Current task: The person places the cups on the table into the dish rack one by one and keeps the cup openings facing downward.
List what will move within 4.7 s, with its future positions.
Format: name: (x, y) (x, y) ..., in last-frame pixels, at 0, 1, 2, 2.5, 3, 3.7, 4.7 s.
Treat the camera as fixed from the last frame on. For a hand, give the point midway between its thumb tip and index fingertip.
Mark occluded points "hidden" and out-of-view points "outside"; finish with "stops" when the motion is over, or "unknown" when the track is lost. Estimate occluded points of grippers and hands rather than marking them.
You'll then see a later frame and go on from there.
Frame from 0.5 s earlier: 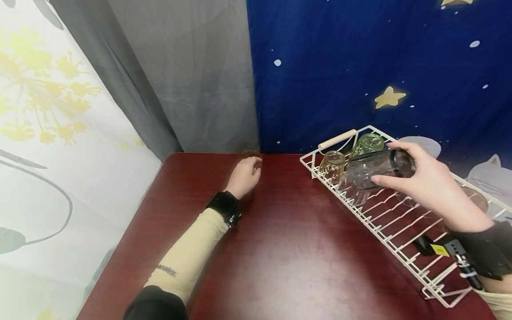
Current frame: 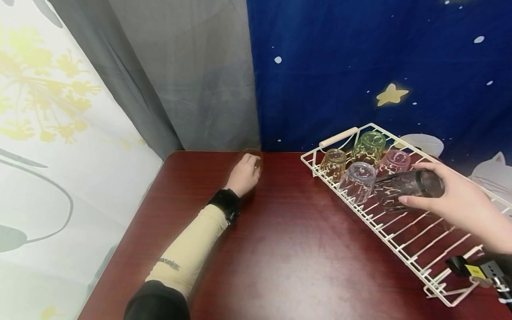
dark gray glass cup: (408, 188) (386, 204) (379, 203) (380, 203) (381, 205) (386, 206) (386, 206)
tall amber glass cup: (253, 158) (253, 158) (253, 158) (253, 158) (252, 161) (253, 159) (276, 168)
right hand: (410, 181) (389, 197) (383, 197) (384, 196) (383, 197) (380, 168) (325, 156)

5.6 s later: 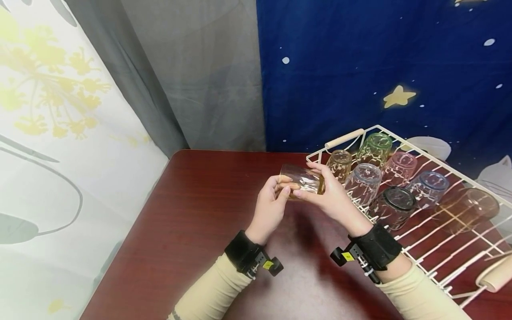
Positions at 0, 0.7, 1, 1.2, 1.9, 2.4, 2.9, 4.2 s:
tall amber glass cup: (302, 181) (306, 181) (311, 177) (315, 174) (365, 168) (415, 188) (455, 211) hidden
left hand: (295, 183) (297, 184) (299, 189) (298, 191) (282, 203) (269, 206) (261, 206) unknown
right hand: (307, 176) (310, 176) (316, 172) (321, 168) (367, 160) (417, 175) (456, 201) unknown

